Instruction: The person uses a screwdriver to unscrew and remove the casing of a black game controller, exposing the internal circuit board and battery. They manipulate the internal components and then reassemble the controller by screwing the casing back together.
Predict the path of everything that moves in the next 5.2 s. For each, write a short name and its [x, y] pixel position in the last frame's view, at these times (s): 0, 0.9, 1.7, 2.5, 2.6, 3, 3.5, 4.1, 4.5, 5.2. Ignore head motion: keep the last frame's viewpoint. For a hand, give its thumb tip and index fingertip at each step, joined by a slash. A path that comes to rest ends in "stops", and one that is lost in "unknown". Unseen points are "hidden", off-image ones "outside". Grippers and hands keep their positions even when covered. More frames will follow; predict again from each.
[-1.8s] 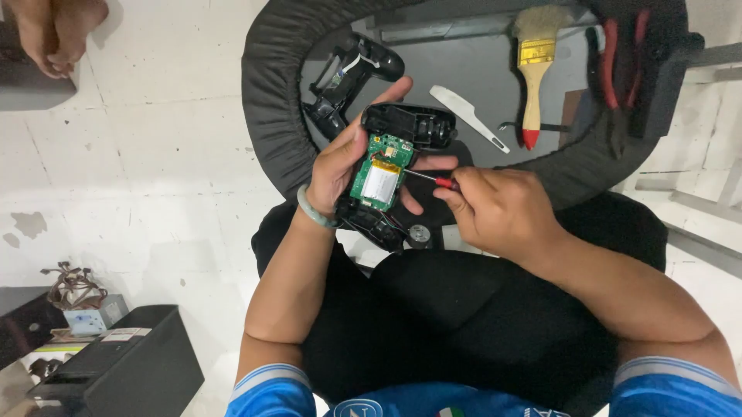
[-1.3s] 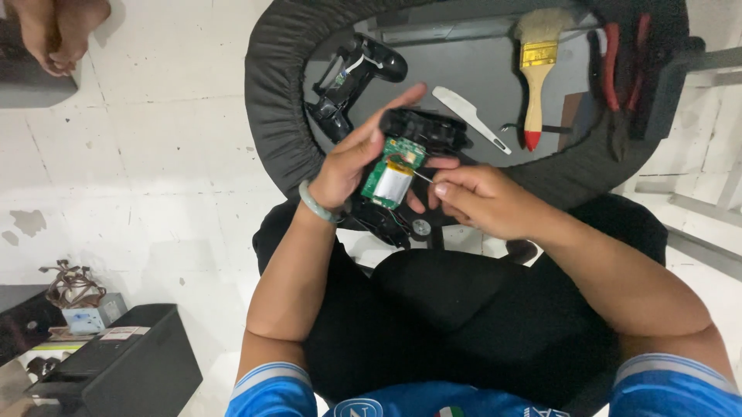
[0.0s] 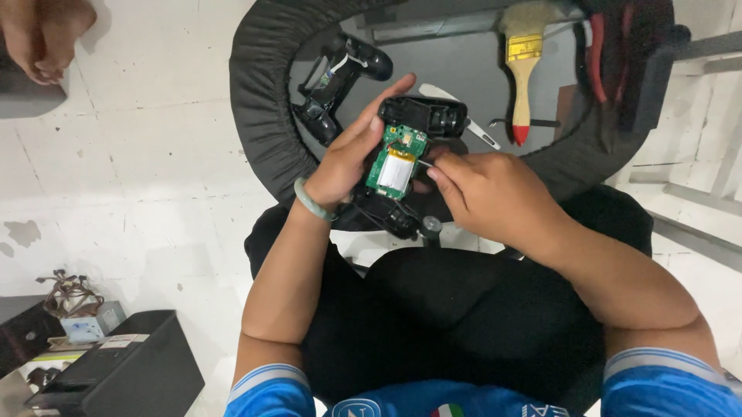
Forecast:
opened black game controller with green circuit board: [401, 164] [411, 143] [387, 112] [395, 130] [395, 130] [398, 126] [405, 125] stops
screwdriver with clear purple and red handle: [434, 167] [439, 161] [456, 125] [513, 105] [510, 112] [495, 187] [480, 179] [474, 184] [486, 157] [523, 142]
left hand: [380, 120]/[406, 83] [391, 121]/[399, 84] [408, 124]/[354, 58] [407, 147]/[373, 63] [407, 146]/[372, 64] [406, 139]/[353, 66] [420, 141]/[358, 73] [426, 143]/[358, 86] [419, 140]/[347, 85] [406, 137]/[351, 70]
right hand: [437, 176]/[436, 171] [441, 165]/[443, 173] [450, 130]/[474, 143] [535, 124]/[505, 113] [537, 142]/[503, 110] [482, 188]/[492, 164] [461, 169]/[478, 166] [449, 176]/[456, 172] [467, 150]/[466, 161] [508, 148]/[513, 134]

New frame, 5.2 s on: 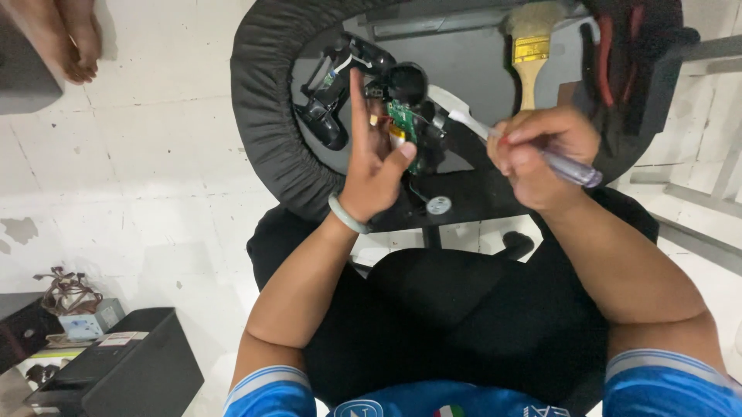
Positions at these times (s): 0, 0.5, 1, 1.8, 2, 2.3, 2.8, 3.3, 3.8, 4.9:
opened black game controller with green circuit board: [407, 125] [405, 132] [431, 150] [438, 170] [438, 165] [424, 152] [424, 147] [422, 161] [431, 169] [417, 199]
screwdriver with clear purple and red handle: [527, 148] [478, 98] [489, 103] [557, 124] [546, 89] [535, 96] [528, 128] [522, 228] [493, 246] [538, 239]
left hand: [408, 140]/[353, 72] [397, 135]/[411, 78] [417, 148]/[432, 114] [415, 183]/[433, 155] [419, 182]/[438, 142] [406, 169]/[437, 110] [411, 167]/[425, 106] [421, 191]/[387, 114] [427, 202]/[391, 134] [401, 115]/[434, 155]
right hand: [513, 154]/[517, 139] [455, 132]/[454, 111] [453, 144]/[461, 115] [565, 169]/[556, 119] [615, 92]/[549, 79] [619, 86]/[544, 93] [628, 91]/[536, 127] [517, 243]/[522, 220] [469, 279]/[487, 231] [563, 278]/[533, 222]

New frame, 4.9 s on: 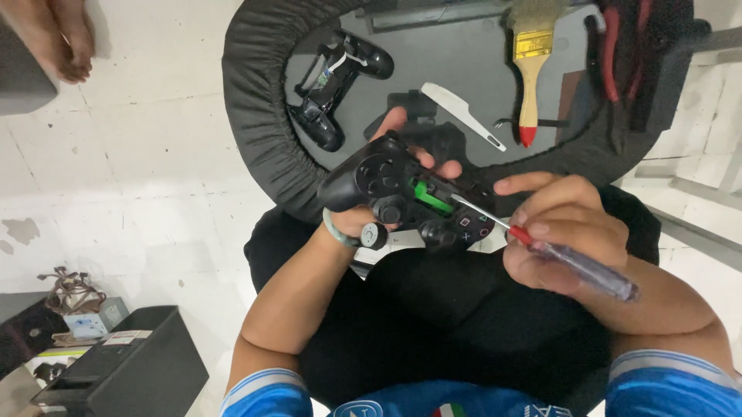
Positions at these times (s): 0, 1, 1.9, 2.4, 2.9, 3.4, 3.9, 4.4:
opened black game controller with green circuit board: [415, 199] [425, 199] [434, 192] [426, 151] [428, 159] [424, 151] [420, 147] [425, 142]
screwdriver with clear purple and red handle: [539, 246] [511, 274] [568, 230] [487, 196] [495, 194] [478, 179] [487, 174] [490, 166]
left hand: [399, 112]/[432, 155] [397, 199]/[455, 164] [404, 195]/[459, 157] [412, 179]/[420, 154] [424, 190]/[423, 128] [429, 205]/[415, 128] [405, 171]/[406, 129] [412, 171]/[414, 140]
right hand: [565, 288]/[534, 228] [514, 334]/[509, 267] [553, 228]/[539, 219] [462, 173]/[465, 164] [464, 171]/[465, 165] [457, 165]/[461, 167] [453, 155]/[459, 156] [459, 149]/[455, 145]

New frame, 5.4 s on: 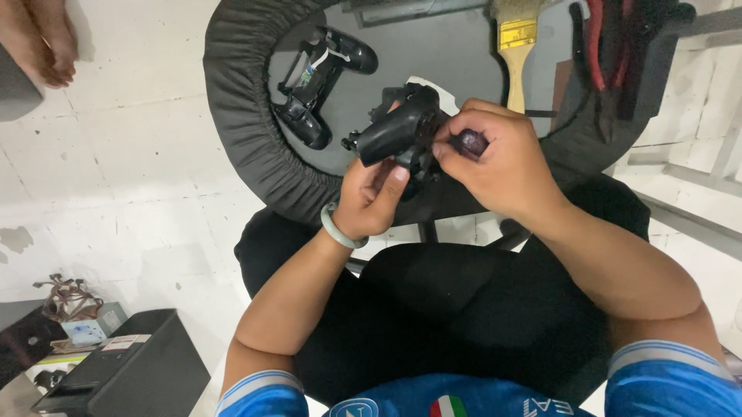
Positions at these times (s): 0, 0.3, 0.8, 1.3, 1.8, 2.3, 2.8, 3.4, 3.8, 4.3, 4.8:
opened black game controller with green circuit board: [408, 139] [405, 126] [403, 133] [407, 108] [424, 107] [434, 124] [437, 145] [408, 154] [379, 110] [396, 79] [395, 61]
screwdriver with clear purple and red handle: [466, 141] [460, 129] [478, 118] [456, 132] [476, 110] [481, 118] [477, 129] [475, 122] [475, 119] [490, 84] [489, 68]
left hand: [401, 163]/[409, 129] [419, 175]/[405, 131] [388, 152]/[387, 112] [414, 136]/[368, 90] [381, 150]/[392, 134] [382, 155]/[358, 108] [382, 165]/[351, 91] [365, 163]/[407, 112] [345, 131]/[340, 72] [350, 119]/[348, 44] [353, 64]/[341, 28]
right hand: [437, 149]/[442, 146] [436, 134]/[437, 133] [444, 117]/[443, 98] [420, 146]/[413, 97] [461, 128]/[406, 120] [481, 132]/[412, 140] [482, 153]/[425, 160] [454, 133]/[420, 150] [439, 140]/[433, 106] [455, 94]/[477, 92] [461, 58]/[465, 41]

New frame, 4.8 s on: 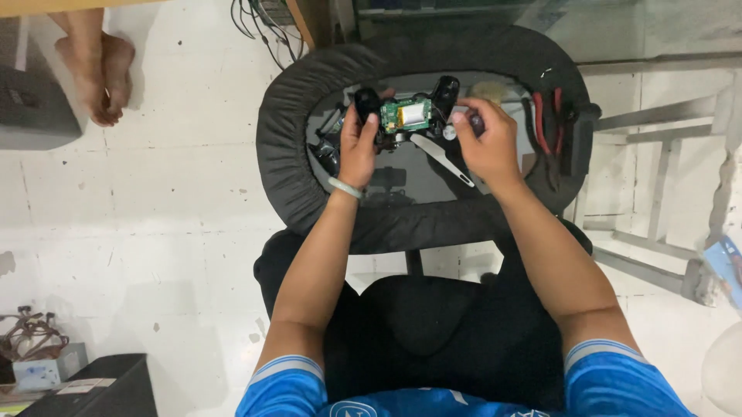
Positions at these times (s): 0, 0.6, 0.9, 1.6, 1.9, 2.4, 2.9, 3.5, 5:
opened black game controller with green circuit board: [407, 112] [417, 107] [417, 98] [418, 102] [421, 102] [415, 102] [408, 101] [399, 99] [413, 97]
screwdriver with clear purple and red handle: [475, 122] [455, 160] [447, 163] [435, 164] [444, 165] [426, 181] [420, 177] [415, 173] [436, 153]
left hand: [374, 112]/[369, 87] [398, 130]/[392, 96] [407, 135]/[399, 113] [401, 131]/[397, 123] [407, 131]/[400, 125] [409, 140]/[393, 132] [402, 139]/[384, 135] [396, 140]/[376, 135] [384, 150]/[389, 109]
right hand: [456, 113]/[459, 102] [454, 167]/[451, 151] [440, 171]/[437, 154] [431, 172]/[427, 155] [442, 176]/[438, 158] [416, 200]/[416, 178] [403, 196]/[405, 175] [416, 201]/[400, 173] [427, 156]/[428, 151]

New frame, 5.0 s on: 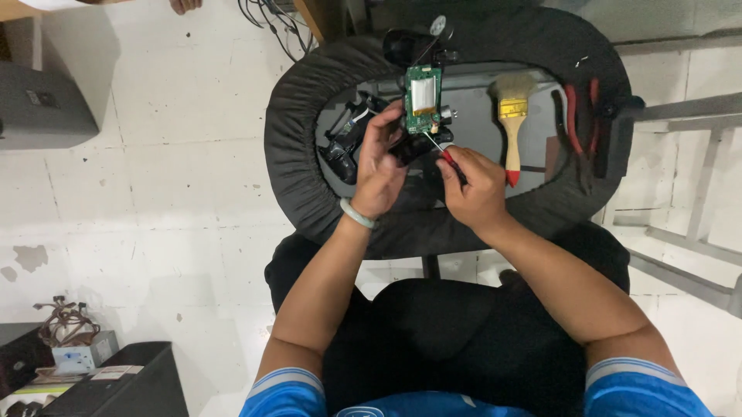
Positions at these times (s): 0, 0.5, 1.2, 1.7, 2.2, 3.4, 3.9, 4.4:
opened black game controller with green circuit board: [421, 100] [403, 125] [404, 130] [401, 131] [387, 143] [376, 150] [376, 149] [378, 159]
screwdriver with clear purple and red handle: [448, 159] [458, 157] [459, 157] [455, 158] [439, 169] [424, 183] [424, 184] [429, 198]
left hand: [390, 159]/[396, 112] [407, 149]/[387, 122] [408, 156]/[395, 119] [427, 137]/[416, 131] [336, 134]/[402, 109] [327, 142]/[401, 137] [326, 142]/[407, 131] [337, 164]/[403, 117]
right hand: [437, 161]/[439, 156] [448, 154]/[450, 158] [450, 150]/[454, 168] [450, 154]/[455, 163] [431, 165]/[437, 172] [423, 175]/[421, 193] [424, 178]/[422, 198] [431, 193]/[429, 215]

